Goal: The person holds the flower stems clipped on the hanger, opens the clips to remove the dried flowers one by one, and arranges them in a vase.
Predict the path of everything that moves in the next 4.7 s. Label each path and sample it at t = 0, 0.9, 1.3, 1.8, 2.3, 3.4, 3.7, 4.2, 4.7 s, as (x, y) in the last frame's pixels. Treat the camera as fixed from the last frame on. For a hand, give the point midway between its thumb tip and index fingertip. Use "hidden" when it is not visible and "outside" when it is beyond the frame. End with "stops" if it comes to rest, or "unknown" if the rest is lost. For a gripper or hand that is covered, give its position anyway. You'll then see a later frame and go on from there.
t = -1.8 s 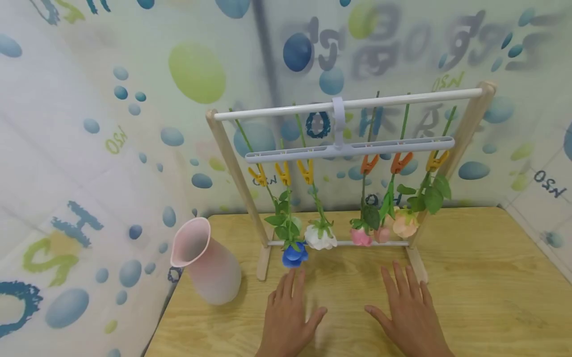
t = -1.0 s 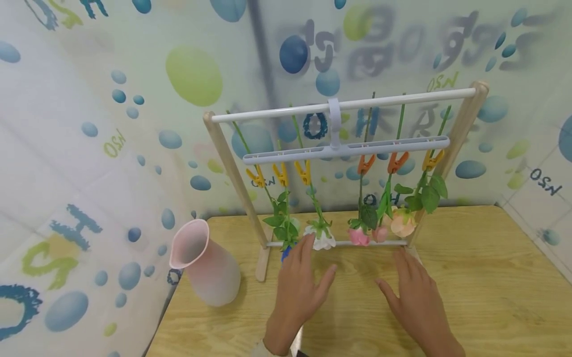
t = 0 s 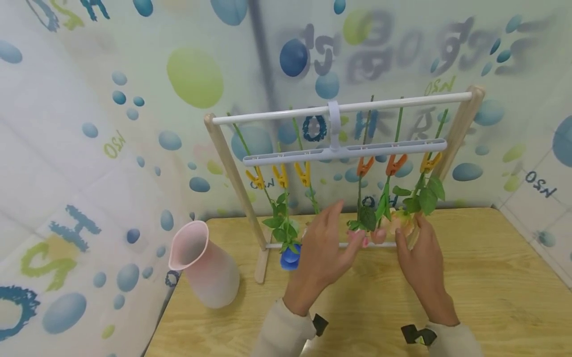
peach rose: (418, 196) (418, 193) (421, 195) (429, 203) (429, 205) (416, 226) (415, 232) (414, 237) (409, 237)
yellow clip: (430, 163) (430, 163) (430, 163) (431, 172) (433, 172) (439, 172) (441, 171) (452, 168) (452, 168)
left hand: (350, 216) (393, 194) (406, 182) (416, 185) (424, 179) (427, 177) (427, 180) (417, 181) (380, 200)
right hand: (404, 222) (399, 211) (397, 217) (395, 218) (395, 220) (409, 243) (411, 249) (413, 256) (414, 263)

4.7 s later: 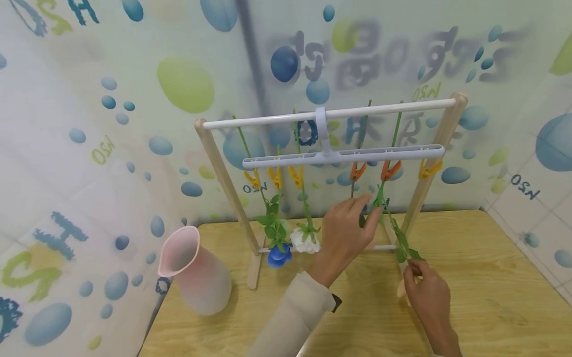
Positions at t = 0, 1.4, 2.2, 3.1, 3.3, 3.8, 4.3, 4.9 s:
peach rose: (399, 240) (372, 262) (357, 272) (357, 282) (357, 284) (353, 283) (343, 276) (328, 269)
left hand: (370, 204) (346, 269) (332, 265) (341, 281) (341, 289) (333, 288) (319, 276) (291, 262)
right hand: (405, 266) (387, 281) (381, 288) (378, 285) (377, 285) (374, 279) (396, 263) (397, 266)

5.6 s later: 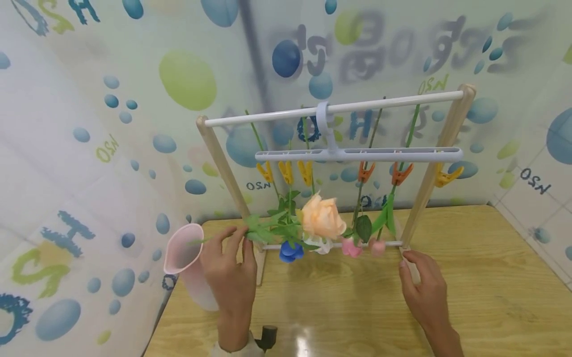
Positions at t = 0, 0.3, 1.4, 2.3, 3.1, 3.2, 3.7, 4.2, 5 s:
peach rose: (275, 226) (253, 215) (231, 208) (189, 235) (173, 240) (171, 242) (159, 262) (174, 240) (173, 243)
left hand: (241, 231) (219, 223) (204, 224) (191, 245) (191, 240) (193, 242) (167, 255) (181, 249) (280, 204)
right hand: (399, 259) (392, 240) (377, 215) (376, 216) stops

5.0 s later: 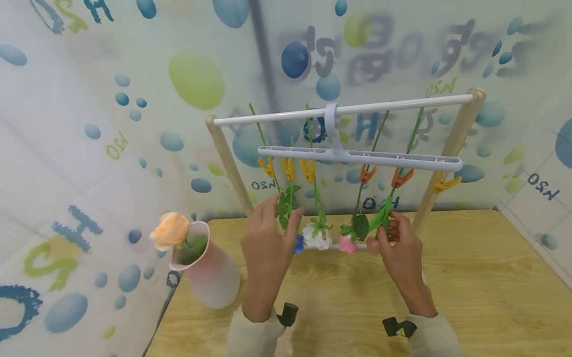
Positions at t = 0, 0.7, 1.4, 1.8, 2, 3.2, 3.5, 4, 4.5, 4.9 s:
pink tulip: (383, 213) (385, 213) (392, 228) (392, 229) (392, 231) (386, 243) (377, 247) (372, 265) (370, 272) (366, 278)
left hand: (287, 203) (371, 190) (398, 186) (398, 181) (396, 183) (354, 203) (337, 237) (352, 274) (355, 269) (348, 280)
right hand: (380, 220) (381, 221) (380, 226) (380, 226) (382, 225) (385, 247) (380, 253) (375, 269) (375, 273) (370, 276)

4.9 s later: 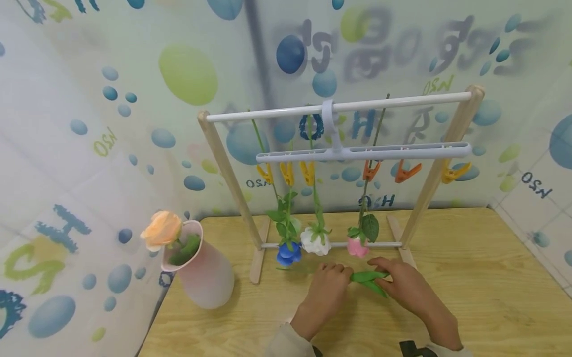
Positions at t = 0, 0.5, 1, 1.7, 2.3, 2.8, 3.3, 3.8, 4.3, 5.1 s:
pink tulip: (362, 277) (353, 276) (335, 275) (311, 232) (296, 213) (284, 205) (243, 198) (223, 198) (202, 210) (173, 229)
left hand: (343, 279) (333, 280) (316, 276) (291, 242) (273, 219) (255, 207) (223, 207) (208, 209) (193, 227) (178, 229)
right hand: (366, 275) (372, 259) (383, 242) (374, 224) (366, 219) (364, 221) stops

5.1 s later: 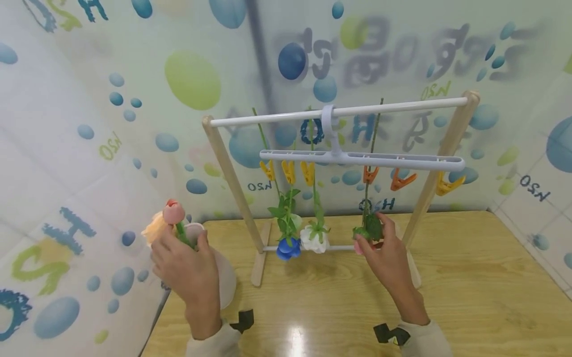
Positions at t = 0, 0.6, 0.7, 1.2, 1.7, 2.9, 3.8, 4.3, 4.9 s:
pink tulip: (180, 228) (182, 240) stops
pink rose with dark leaves: (367, 222) (367, 221) (367, 221) (363, 224) (362, 225) (365, 230) (371, 238) (364, 241) (364, 253)
left hand: (181, 230) (178, 221) (185, 219) (242, 198) (330, 187) (367, 178) (368, 186) (349, 225) (353, 256)
right hand: (363, 226) (362, 226) (362, 227) (357, 228) (356, 229) (355, 230) (365, 239) (372, 250) (375, 258)

